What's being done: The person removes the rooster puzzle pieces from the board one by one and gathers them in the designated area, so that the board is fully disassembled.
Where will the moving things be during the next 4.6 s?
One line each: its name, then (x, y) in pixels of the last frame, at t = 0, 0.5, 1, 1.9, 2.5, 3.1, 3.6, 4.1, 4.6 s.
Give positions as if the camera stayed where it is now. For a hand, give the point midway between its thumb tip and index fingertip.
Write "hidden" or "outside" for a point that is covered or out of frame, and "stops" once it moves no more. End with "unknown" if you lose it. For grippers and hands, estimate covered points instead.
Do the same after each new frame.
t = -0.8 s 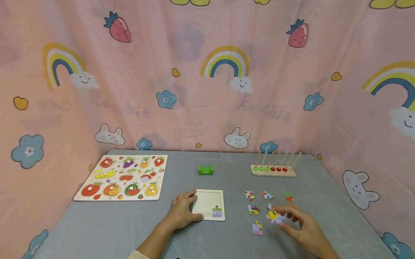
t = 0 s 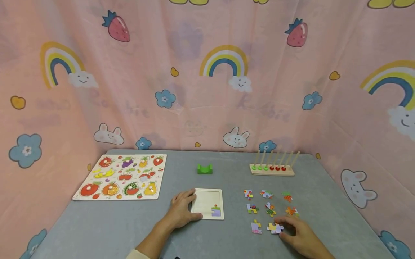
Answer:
green and purple puzzle piece: (216, 212) (216, 212) (216, 212) (216, 212) (216, 210) (217, 211) (214, 211) (216, 207) (228, 205)
right hand: (279, 225) (283, 220) (268, 204) (224, 193) (219, 203) (220, 209) (220, 209) (222, 204) (234, 201)

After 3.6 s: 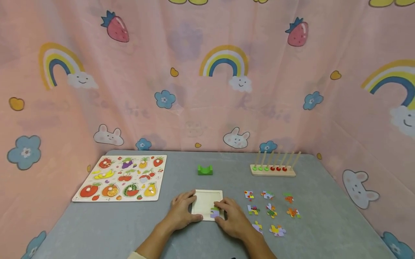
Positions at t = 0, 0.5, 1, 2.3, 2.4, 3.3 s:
green and purple puzzle piece: (215, 212) (216, 209) (228, 206) (286, 215) (290, 216) (299, 228)
right hand: (221, 210) (222, 205) (234, 203) (291, 210) (295, 212) (305, 225)

